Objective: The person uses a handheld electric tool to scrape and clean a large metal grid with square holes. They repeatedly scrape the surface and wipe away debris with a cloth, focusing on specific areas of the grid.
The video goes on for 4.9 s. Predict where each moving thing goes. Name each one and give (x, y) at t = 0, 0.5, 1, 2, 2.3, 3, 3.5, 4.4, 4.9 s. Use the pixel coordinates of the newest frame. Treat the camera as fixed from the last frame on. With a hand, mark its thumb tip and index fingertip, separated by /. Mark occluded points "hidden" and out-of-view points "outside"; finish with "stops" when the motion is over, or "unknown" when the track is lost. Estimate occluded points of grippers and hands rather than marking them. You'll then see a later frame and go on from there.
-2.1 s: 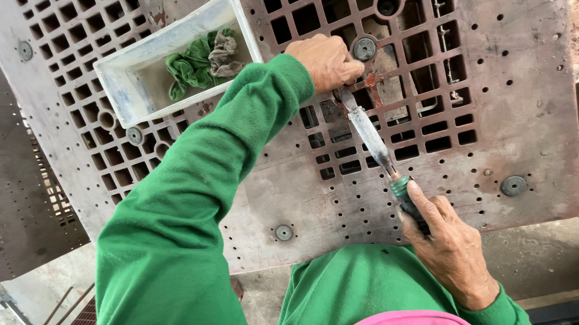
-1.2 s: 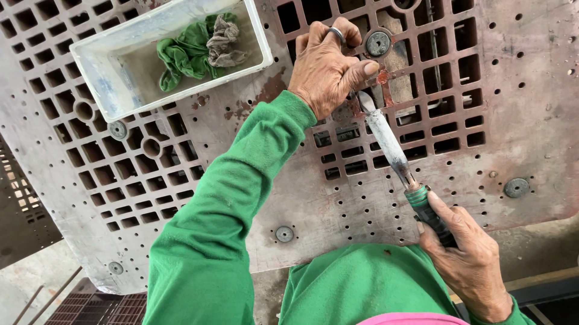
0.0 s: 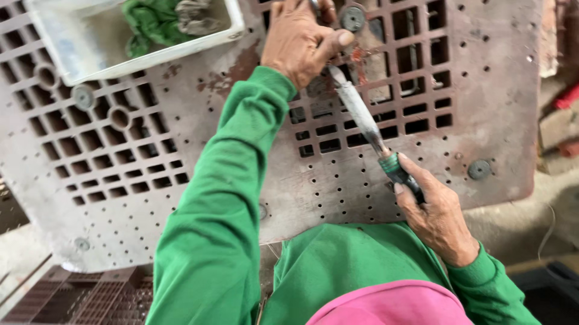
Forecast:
soldering iron with green and black handle: (383, 150) (379, 150) (363, 161) (366, 156) (368, 156) (369, 163) (367, 161) (372, 155) (371, 155)
left hand: (349, 39)/(330, 58) (349, 44)/(327, 60) (350, 55)/(337, 65) (351, 49)/(332, 64) (350, 49)/(326, 66) (348, 53)/(329, 63) (351, 54)/(329, 65) (355, 43)/(331, 59) (353, 42)/(331, 58)
right hand: (400, 188)/(403, 155) (395, 190)/(398, 156) (371, 201)/(381, 168) (373, 196)/(383, 165) (375, 196)/(385, 164) (378, 200)/(389, 171) (376, 200)/(385, 169) (383, 199)/(390, 163) (383, 198)/(391, 162)

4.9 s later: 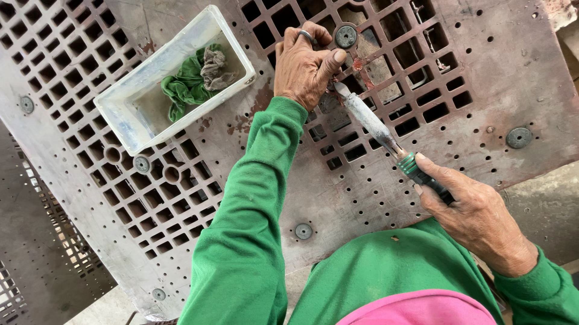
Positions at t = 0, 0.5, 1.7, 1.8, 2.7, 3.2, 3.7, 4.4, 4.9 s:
soldering iron with green and black handle: (400, 153) (400, 152) (398, 162) (403, 169) (370, 152) (363, 138) (356, 134) (357, 136) (353, 138)
left hand: (346, 58)/(335, 76) (346, 56)/(335, 74) (345, 61)/(336, 75) (346, 62)/(335, 75) (353, 55)/(335, 66) stops
right hand: (425, 193)/(422, 155) (425, 193)/(421, 155) (416, 203)/(419, 169) (417, 213)/(423, 177) (375, 183)/(341, 163) (357, 166)/(329, 144) (345, 172)/(320, 145) (347, 172)/(321, 149) (342, 174)/(319, 154)

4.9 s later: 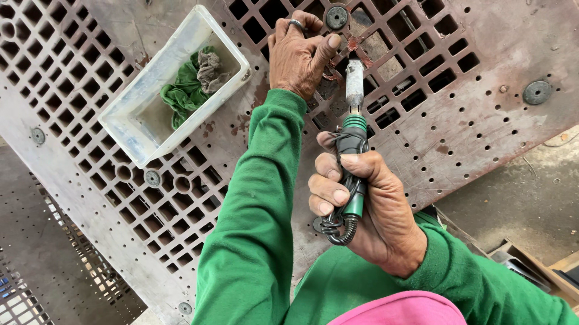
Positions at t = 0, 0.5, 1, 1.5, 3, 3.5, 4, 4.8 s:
soldering iron with green and black handle: (355, 118) (356, 120) (356, 118) (355, 117) (353, 146) (379, 142) (401, 129) (401, 122)
right hand: (349, 157)/(323, 142) (353, 162)/(326, 141) (357, 157)/(328, 138) (359, 158)/(328, 136) (333, 193)/(340, 187) (381, 196)/(386, 155) (419, 190)/(431, 134) (422, 186)/(427, 139)

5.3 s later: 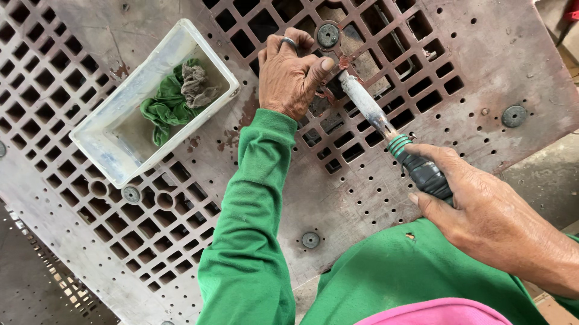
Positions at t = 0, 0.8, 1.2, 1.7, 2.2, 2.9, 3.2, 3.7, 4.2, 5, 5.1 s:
soldering iron with green and black handle: (393, 136) (389, 136) (390, 138) (387, 152) (349, 143) (414, 152) (425, 144) (445, 122) (425, 135) (418, 121) (419, 118)
left hand: (336, 66)/(325, 80) (334, 63)/(321, 78) (334, 62)/(323, 76) (331, 58)/(322, 70) (331, 59)/(324, 73) (331, 51)/(328, 64) (336, 50)/(329, 59) (353, 41)/(336, 63) (342, 59)/(329, 76) (335, 61)/(315, 81) (333, 61)/(316, 85)
right hand: (412, 197)/(411, 153) (406, 196)/(409, 165) (408, 201)/(411, 173) (407, 208)/(390, 189) (347, 193)/(329, 178) (453, 211)/(446, 162) (476, 182)/(462, 193) (500, 159)/(479, 169) (476, 169)/(444, 175) (477, 150)/(437, 158) (481, 144)/(440, 154)

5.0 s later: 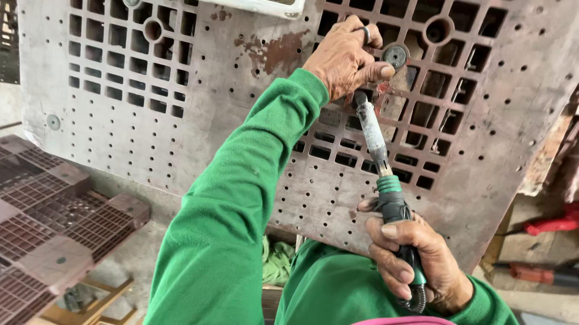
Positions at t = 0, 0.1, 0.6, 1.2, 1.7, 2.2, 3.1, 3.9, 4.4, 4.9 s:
soldering iron with green and black handle: (386, 176) (389, 175) (387, 176) (393, 179) (399, 180) (413, 179) (374, 192) (362, 196) (360, 196) (357, 197)
left hand: (394, 80)/(363, 74) (393, 78)/(360, 78) (391, 81)/(361, 79) (391, 82)/(363, 80) (392, 84)/(365, 83) (395, 81)/(363, 80) (393, 84)/(367, 80) (382, 92)/(358, 92) (380, 94)/(358, 91) (378, 83)/(367, 80)
right hand: (392, 227)/(367, 208) (398, 227)/(371, 207) (397, 221)/(373, 206) (405, 227)/(380, 211) (409, 229)/(385, 214) (430, 233)/(410, 225) (364, 245)/(369, 265) (347, 249)/(343, 253) (343, 249)/(339, 256) (338, 250)/(337, 261)

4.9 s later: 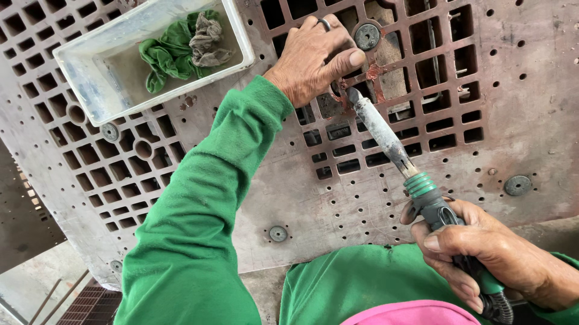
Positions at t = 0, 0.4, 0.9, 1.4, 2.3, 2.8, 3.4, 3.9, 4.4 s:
soldering iron with green and black handle: (413, 175) (412, 176) (411, 174) (427, 178) (444, 152) (445, 148) (437, 145) (442, 149) (474, 171)
left hand: (357, 62)/(346, 58) (355, 60)/(343, 56) (358, 61)/(342, 75) (357, 65)/(346, 70) (355, 66)/(335, 76) (353, 65)/(343, 65) (356, 65)/(339, 69) (354, 67)/(340, 71) (340, 51)/(328, 37)
right hand: (427, 240)/(434, 249) (428, 241)/(415, 231) (429, 239)/(414, 231) (443, 231)/(457, 214) (469, 203)/(471, 163) (464, 196)/(472, 166) (467, 196)/(474, 160) (467, 201)/(473, 164) (495, 227)/(485, 206)

